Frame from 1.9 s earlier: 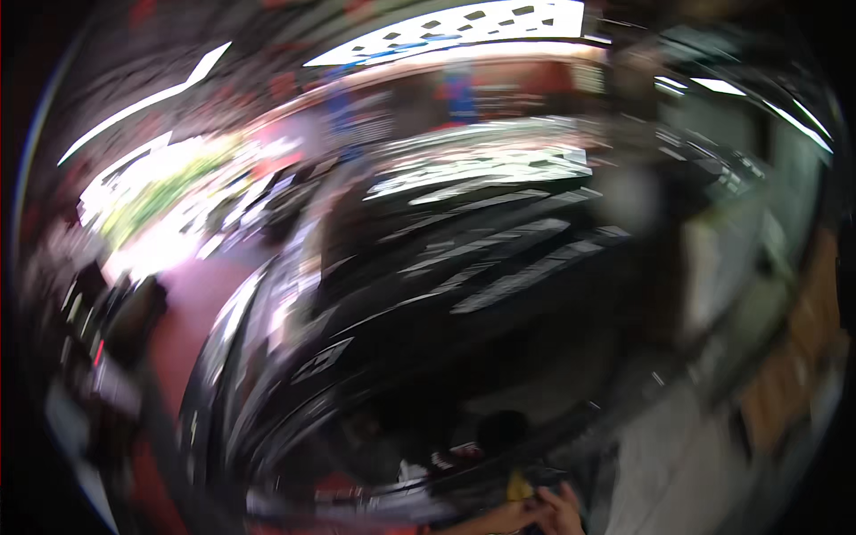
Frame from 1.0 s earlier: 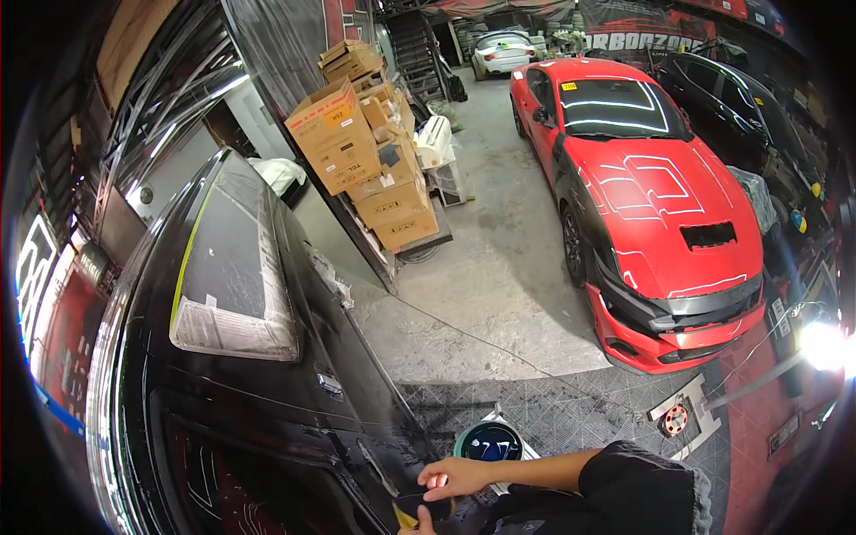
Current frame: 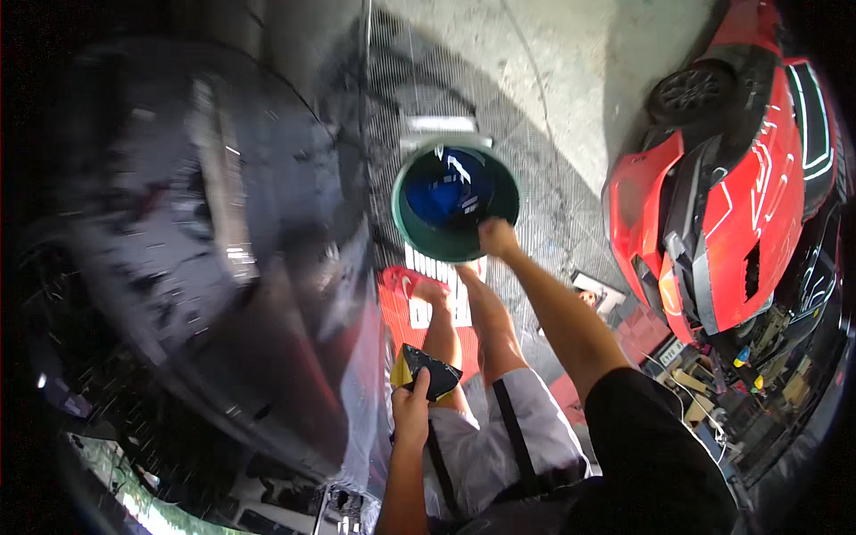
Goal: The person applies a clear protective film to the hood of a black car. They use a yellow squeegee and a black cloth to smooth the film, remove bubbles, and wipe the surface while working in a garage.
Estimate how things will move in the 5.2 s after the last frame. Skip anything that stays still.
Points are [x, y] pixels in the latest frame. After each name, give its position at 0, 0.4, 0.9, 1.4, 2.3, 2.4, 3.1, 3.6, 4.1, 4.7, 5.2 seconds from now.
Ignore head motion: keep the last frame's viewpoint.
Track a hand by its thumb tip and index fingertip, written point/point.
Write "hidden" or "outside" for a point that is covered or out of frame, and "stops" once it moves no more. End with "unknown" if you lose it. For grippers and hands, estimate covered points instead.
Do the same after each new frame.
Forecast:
black and yellow squeegee pad with folded corner: [425, 372] [452, 344] [435, 346] [427, 353] [390, 337] [386, 337] [405, 367] [402, 371] [435, 349] [415, 348] [428, 348]
black and yellow squeegee pad: hidden hidden [442, 176] [447, 206] [407, 336] [395, 333] [407, 211] stops
black and yellow squeegee pad: hidden hidden hidden hidden hidden hidden hidden hidden [448, 216] [438, 255] [442, 194]
left hand: [424, 371]/[431, 369] [441, 339]/[447, 344] [429, 340]/[438, 349] [438, 369]/[426, 348] [386, 342]/[412, 339] [373, 350]/[400, 345] [404, 373]/[409, 376] [403, 374]/[406, 379] [434, 348]/[439, 372] [415, 348]/[419, 370] [427, 348]/[428, 359]
right hand: [479, 224]/[481, 230] [466, 136]/[479, 128] [433, 199]/[439, 193] [466, 256]/[431, 235] [433, 361]/[420, 341] [429, 356]/[414, 336] [443, 186]/[432, 166] [442, 190]/[445, 188] [474, 229]/[479, 205] [447, 268]/[443, 256] [437, 207]/[439, 194]

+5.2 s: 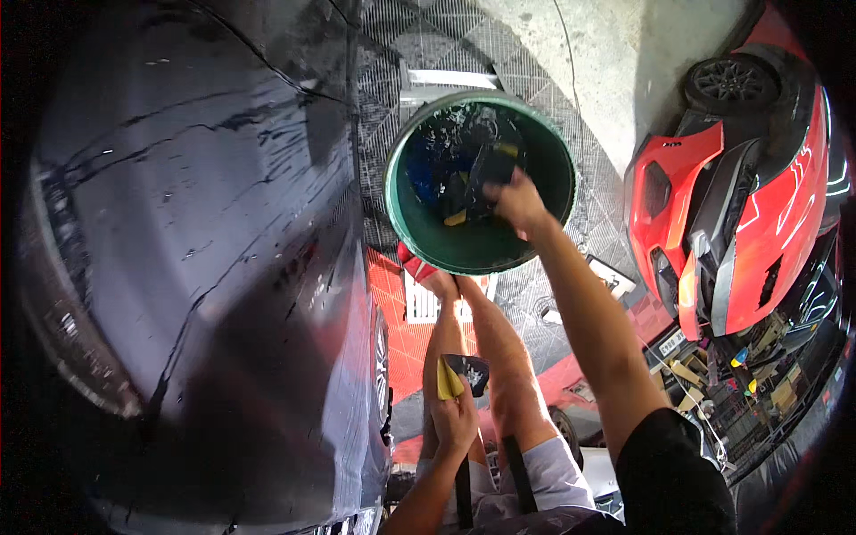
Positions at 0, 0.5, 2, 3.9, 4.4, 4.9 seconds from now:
black and yellow squeegee pad with folded corner: [461, 376] [457, 381] [451, 381] hidden outside hidden
black and yellow squeegee pad: [494, 174] [482, 197] [473, 309] hidden hidden hidden
right hand: [486, 191]/[488, 172] [488, 174]/[471, 180] [478, 321]/[474, 323] unknown

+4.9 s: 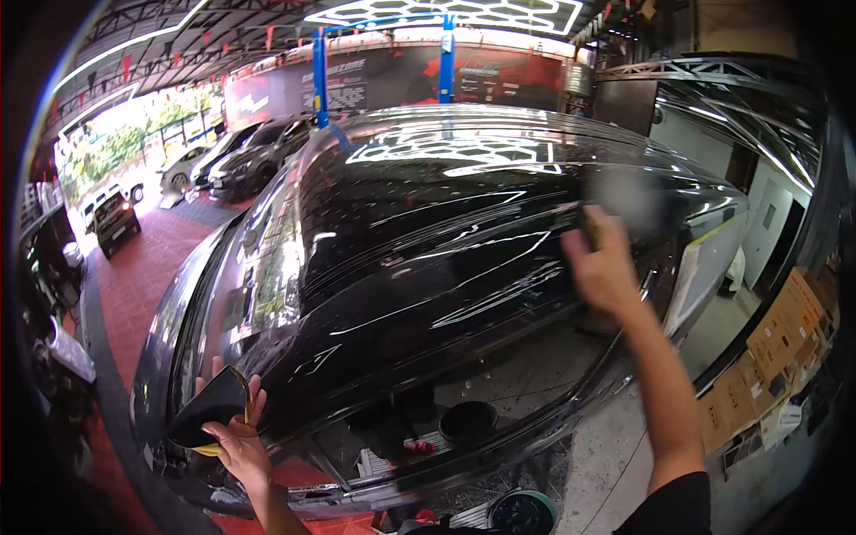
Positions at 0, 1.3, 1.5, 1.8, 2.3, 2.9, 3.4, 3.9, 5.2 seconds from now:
black and yellow squeegee pad with folded corner: [210, 412] [266, 335] [274, 327] [274, 326] [235, 357] [233, 362] [220, 351] [216, 332] [224, 276]
black and yellow squeegee pad: [590, 233] [350, 359] [362, 344] [357, 351] [343, 348] [397, 335] [477, 295] [603, 238] [498, 276]
left hand: [196, 422]/[210, 380] [271, 343]/[260, 318] [272, 346]/[257, 318] [270, 348]/[257, 322] [239, 358]/[259, 337] [236, 366]/[272, 349] [233, 372]/[213, 340] [231, 367]/[205, 351] [239, 290]/[265, 269]
right hand: [566, 245]/[571, 215] [376, 365]/[339, 319] [388, 359]/[348, 309] [382, 359]/[337, 308] [373, 335]/[352, 294] [422, 355]/[415, 284] [490, 318]/[513, 253] [597, 240]/[617, 220] [512, 293]/[517, 260]

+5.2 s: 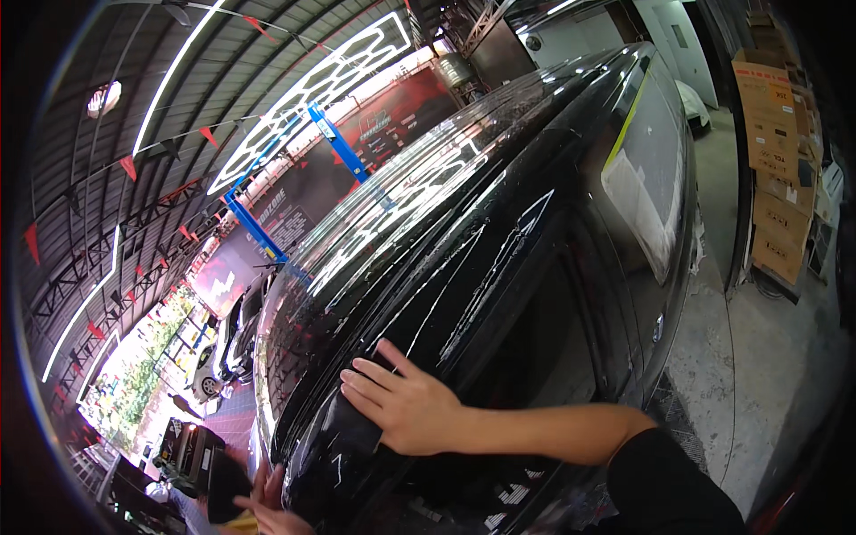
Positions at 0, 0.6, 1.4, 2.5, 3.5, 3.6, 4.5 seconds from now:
black and yellow squeegee pad with folded corner: [230, 492] [257, 431] [260, 440] [261, 445] [278, 447] [279, 451] [268, 437]
black and yellow squeegee pad: [353, 423] [385, 384] [508, 158] [520, 145] [517, 211] [525, 207] [517, 153]
left hand: [238, 498]/[253, 474] [262, 437]/[294, 441] [262, 446]/[285, 448] [266, 451]/[251, 450] [283, 458]/[279, 450] [280, 457]/[282, 453] [272, 446]/[259, 448]
right hand: [379, 423]/[362, 400] [407, 370]/[381, 346] [512, 178]/[524, 179] [525, 163]/[532, 159] [529, 218]/[505, 193] [527, 219]/[508, 187] [511, 162]/[529, 159]

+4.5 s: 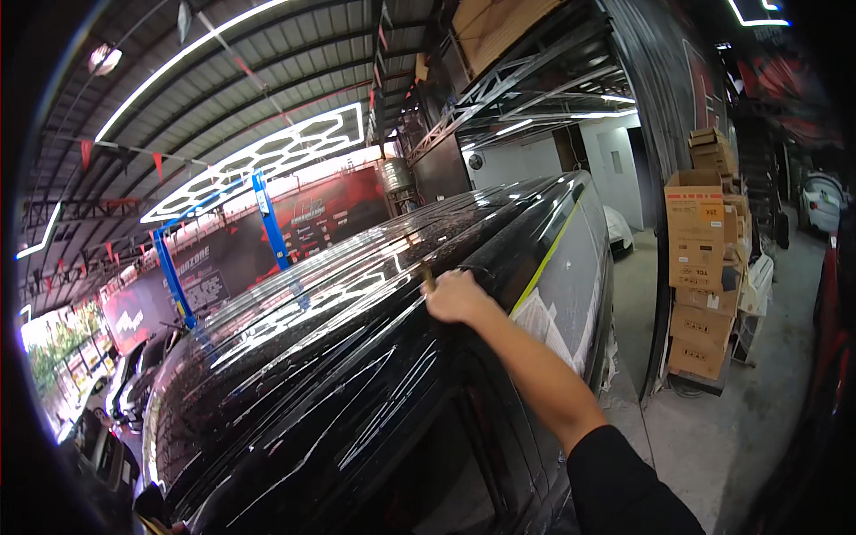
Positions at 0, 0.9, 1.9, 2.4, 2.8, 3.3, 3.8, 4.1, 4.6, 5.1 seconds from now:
black and yellow squeegee pad: [429, 280] [403, 292] [428, 270] [423, 275] [409, 319] [378, 363] [382, 365] [254, 511] [257, 504] [292, 442]
left hand: [156, 521]/[143, 516] [150, 525]/[118, 505] [146, 521]/[116, 503] [148, 520]/[117, 499] [150, 519]/[117, 496] [147, 512]/[119, 493] [148, 514]/[132, 502] [148, 517]/[133, 502] [159, 524]/[137, 501] outside/[145, 508]
right hand: [422, 289]/[441, 286] [396, 300]/[432, 286] [421, 286]/[454, 274] [419, 288]/[454, 274] [400, 320]/[447, 308] [369, 372]/[406, 333] [377, 378]/[404, 344] [280, 525]/[278, 472] [273, 503]/[266, 460] [308, 452]/[306, 417]

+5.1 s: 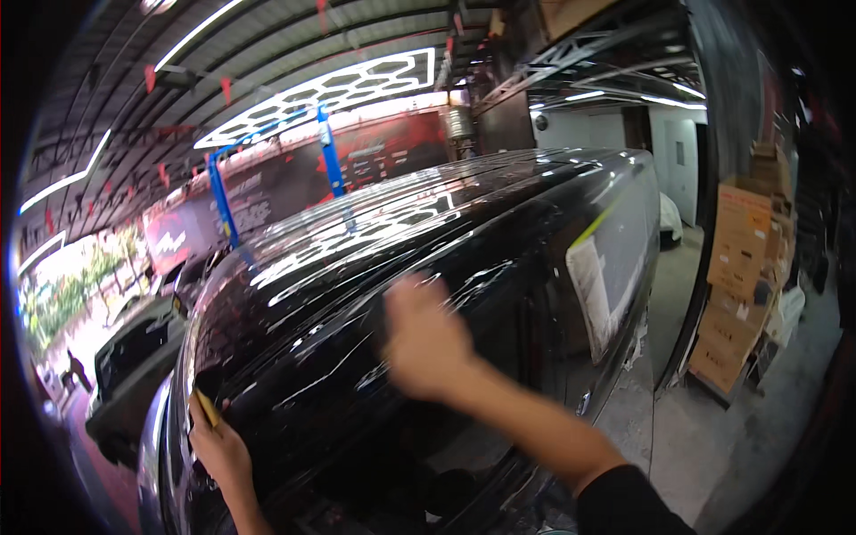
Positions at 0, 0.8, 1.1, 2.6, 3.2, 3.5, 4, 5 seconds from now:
black and yellow squeegee pad with folded corner: [207, 396] [228, 369] [213, 383] [213, 417] hidden outside outside outside
black and yellow squeegee pad: [383, 321] [380, 316] [422, 305] [307, 447] [266, 440] [235, 447] [243, 435] [344, 513]
left hand: [211, 416]/[191, 385] [232, 394]/[215, 355] [213, 410]/[193, 372] [221, 441]/[188, 407] unknown
right hand: [397, 332]/[402, 300] [391, 319]/[391, 292] [435, 313]/[424, 278] [327, 444]/[277, 409] [281, 463]/[229, 432] [255, 459]/[211, 433] [260, 446]/[227, 420] [352, 512]/[343, 516]

